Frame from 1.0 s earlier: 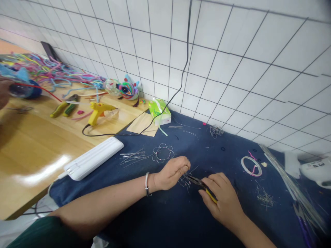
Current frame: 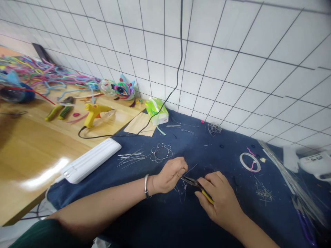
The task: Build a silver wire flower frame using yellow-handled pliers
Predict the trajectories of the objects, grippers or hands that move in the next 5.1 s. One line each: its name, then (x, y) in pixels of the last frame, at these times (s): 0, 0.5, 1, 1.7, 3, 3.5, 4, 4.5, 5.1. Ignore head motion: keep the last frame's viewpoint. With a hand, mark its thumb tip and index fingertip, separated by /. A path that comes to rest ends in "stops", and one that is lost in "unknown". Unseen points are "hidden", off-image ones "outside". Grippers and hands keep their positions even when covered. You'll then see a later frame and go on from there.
yellow-handled pliers: (199, 185) (199, 187) (200, 187) (200, 183) (200, 176) (204, 177) (207, 175) (209, 184) (209, 184)
silver wire flower frame: (182, 185) (184, 183) (185, 182) (183, 179) (189, 177) (190, 177) (189, 183) (188, 182) (184, 183)
left hand: (184, 169)/(185, 175) (184, 169)/(185, 174) (184, 171)/(186, 176) (182, 160)/(184, 166) (191, 168)/(189, 169) (191, 168)/(190, 168) (192, 172)/(193, 173) (190, 174)/(194, 174) (190, 173)/(189, 169)
right hand: (200, 193)/(197, 184) (201, 193)/(199, 183) (203, 193)/(199, 184) (201, 189)/(198, 183) (204, 180)/(200, 183) (207, 180)/(204, 182) (206, 180)/(205, 167) (196, 162)/(192, 166) (194, 164)/(192, 168)

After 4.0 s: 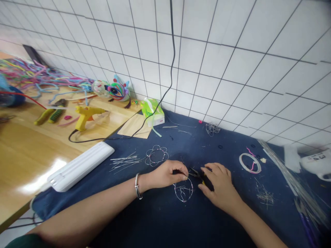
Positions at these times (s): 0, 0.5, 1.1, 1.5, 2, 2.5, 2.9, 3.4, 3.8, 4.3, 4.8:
yellow-handled pliers: (204, 179) (204, 188) stops
left hand: (187, 177)/(188, 178) (185, 179)/(190, 179) (185, 177)/(184, 173) (184, 175)/(182, 172) (184, 176)/(182, 173) (185, 177)/(182, 174) (184, 177)/(183, 174) (186, 178)/(187, 177) (186, 181)/(186, 177) (186, 178)/(187, 176) (186, 175)/(187, 174)
right hand: (202, 184)/(201, 170) (191, 166)/(187, 170) (190, 168)/(187, 172) (190, 168)/(187, 172) (190, 170)/(187, 174) (191, 168)/(189, 173) (190, 170)/(188, 174) (193, 166)/(190, 169) (193, 167)/(190, 169) (191, 170)/(188, 168) (195, 172)/(190, 169)

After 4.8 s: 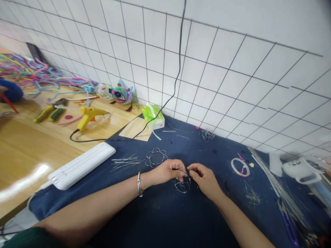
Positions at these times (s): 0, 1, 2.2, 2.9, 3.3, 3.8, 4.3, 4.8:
silver wire flower frame: (183, 182) (182, 193) (185, 189) (180, 189) (180, 188) (184, 189) (182, 188) (183, 186)
left hand: (186, 174)/(186, 174) (188, 189)/(189, 182) (187, 184)/(186, 179) (186, 182)/(187, 181) (183, 179)/(186, 177) (185, 183)/(187, 182) (185, 180)/(186, 182) (184, 179)/(186, 181)
right hand: (193, 172)/(189, 169) (198, 179)/(191, 173) (194, 179)/(191, 176) (188, 182)/(190, 183) (192, 180)/(188, 181) (192, 179)/(189, 178) (199, 178)/(193, 176) (198, 178)/(194, 179)

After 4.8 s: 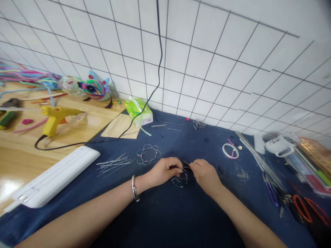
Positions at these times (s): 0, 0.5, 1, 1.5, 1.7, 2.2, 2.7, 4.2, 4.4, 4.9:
yellow-handled pliers: (199, 176) (199, 176) (199, 176) (199, 176) (199, 176) (199, 176) (199, 176) (199, 176) (199, 176) (194, 169)
silver wire flower frame: (180, 177) (181, 175) (181, 175) (182, 176) (182, 176) (182, 177) (181, 178) (180, 177) (179, 177) (177, 170)
left hand: (180, 170)/(182, 172) (180, 169)/(182, 172) (181, 168)/(182, 169) (182, 169)/(182, 170) (183, 170)/(183, 170) (183, 170)/(184, 170) (183, 170)/(183, 171) (181, 169)/(177, 171) (181, 169)/(178, 170) (179, 161)/(173, 163)
right hand: (194, 167)/(190, 168) (192, 166)/(190, 166) (191, 165)/(189, 166) (191, 165)/(190, 165) (191, 166)/(189, 166) (190, 167)/(189, 167) (189, 165)/(188, 165) (183, 164)/(183, 165) (182, 164)/(181, 165) (197, 174)/(196, 164)

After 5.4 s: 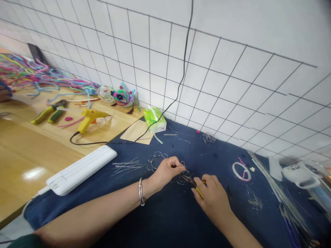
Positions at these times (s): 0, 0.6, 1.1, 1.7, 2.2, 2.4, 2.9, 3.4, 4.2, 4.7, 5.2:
yellow-handled pliers: (195, 185) (197, 181) (198, 180) (198, 178) (199, 178) (199, 178) (198, 181) stops
left hand: (185, 168)/(181, 169) (184, 168)/(180, 170) (183, 170)/(180, 170) (184, 170)/(181, 171) (185, 171)/(182, 172) (185, 170)/(181, 171) (185, 171)/(182, 172) (185, 171)/(181, 171) (185, 171)/(183, 168) (184, 169)/(184, 167) (178, 164)/(178, 161)

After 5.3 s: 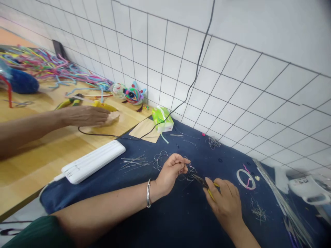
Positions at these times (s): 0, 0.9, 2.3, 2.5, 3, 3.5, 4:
silver wire flower frame: (187, 172) (189, 179) (188, 185) (188, 185) (188, 187) (187, 188) (188, 189)
left hand: (184, 165)/(183, 162) (190, 170)/(187, 168) (188, 168)/(189, 172) (188, 170)/(189, 173) (187, 172)/(190, 177) (188, 173)/(191, 176) (192, 172)/(194, 177)
right hand: (208, 190)/(207, 180) (199, 184)/(198, 174) (197, 179)/(192, 180) (196, 180)/(193, 182) stops

